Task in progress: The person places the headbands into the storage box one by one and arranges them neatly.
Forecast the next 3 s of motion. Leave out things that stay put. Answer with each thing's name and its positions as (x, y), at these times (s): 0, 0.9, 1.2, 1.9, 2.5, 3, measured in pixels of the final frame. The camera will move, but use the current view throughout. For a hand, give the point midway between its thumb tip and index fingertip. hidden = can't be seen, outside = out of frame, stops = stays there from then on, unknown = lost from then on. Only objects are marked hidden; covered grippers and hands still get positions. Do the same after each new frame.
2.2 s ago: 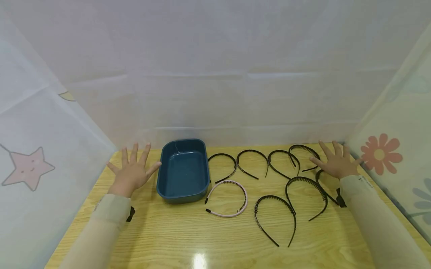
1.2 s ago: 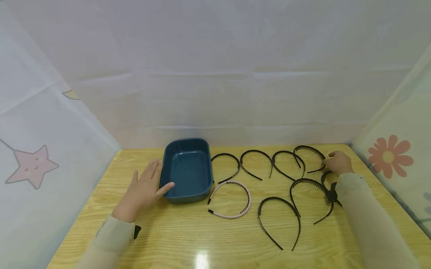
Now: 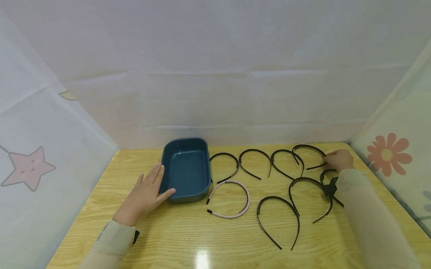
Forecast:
black toothed headband: (309, 157) (312, 153) (316, 145) (295, 145) (274, 147) (256, 150)
right hand: (318, 158) (323, 148) (326, 146) (307, 145) (286, 146) (270, 148)

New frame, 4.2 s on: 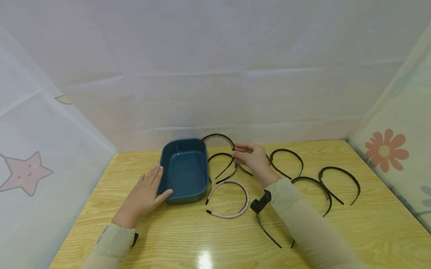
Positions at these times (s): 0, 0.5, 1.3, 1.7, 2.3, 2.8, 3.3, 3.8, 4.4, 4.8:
black toothed headband: (218, 152) (200, 155) (189, 169) (183, 176) (188, 178) stops
right hand: (227, 148) (210, 150) (191, 159) (188, 161) (192, 162) (214, 156) (240, 150) (270, 150) (303, 151) (324, 160)

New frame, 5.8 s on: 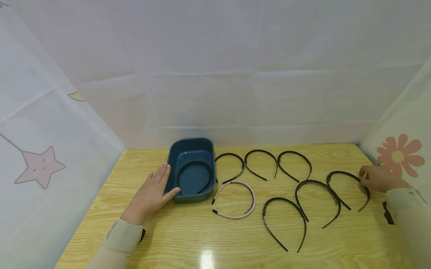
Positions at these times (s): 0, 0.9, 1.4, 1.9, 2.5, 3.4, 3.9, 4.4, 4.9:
black toothed headband: (348, 188) hidden hidden (350, 177) (341, 167) (321, 158) (308, 156) (297, 155) (283, 155)

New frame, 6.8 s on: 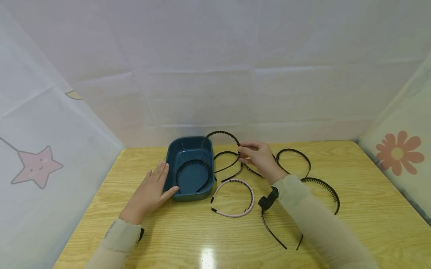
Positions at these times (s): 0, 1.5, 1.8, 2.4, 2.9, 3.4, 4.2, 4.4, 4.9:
black toothed headband: (221, 150) (195, 159) (197, 161) (193, 164) (193, 168) stops
right hand: (233, 146) (201, 152) (199, 151) (197, 154) (197, 156) (209, 156) (247, 156) (258, 158) (281, 165)

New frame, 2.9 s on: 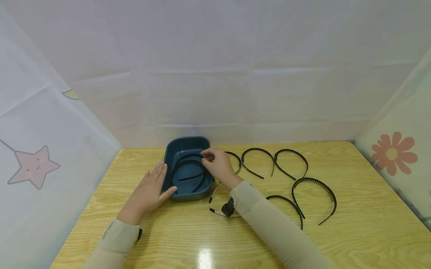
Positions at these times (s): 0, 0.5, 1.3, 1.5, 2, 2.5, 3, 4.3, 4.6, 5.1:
right hand: (195, 156) (207, 156) (245, 156) (256, 158) (279, 165) (297, 173) (311, 179) (317, 181) (317, 180) (319, 178)

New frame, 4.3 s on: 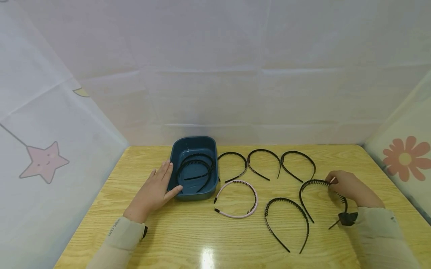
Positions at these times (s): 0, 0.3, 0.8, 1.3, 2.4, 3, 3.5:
black wide-toothed headband: (323, 201) (324, 201) (328, 201) (326, 198) (307, 179) (287, 173) hidden
right hand: (324, 184) (324, 184) (327, 182) (325, 179) (313, 164) (296, 161) unknown

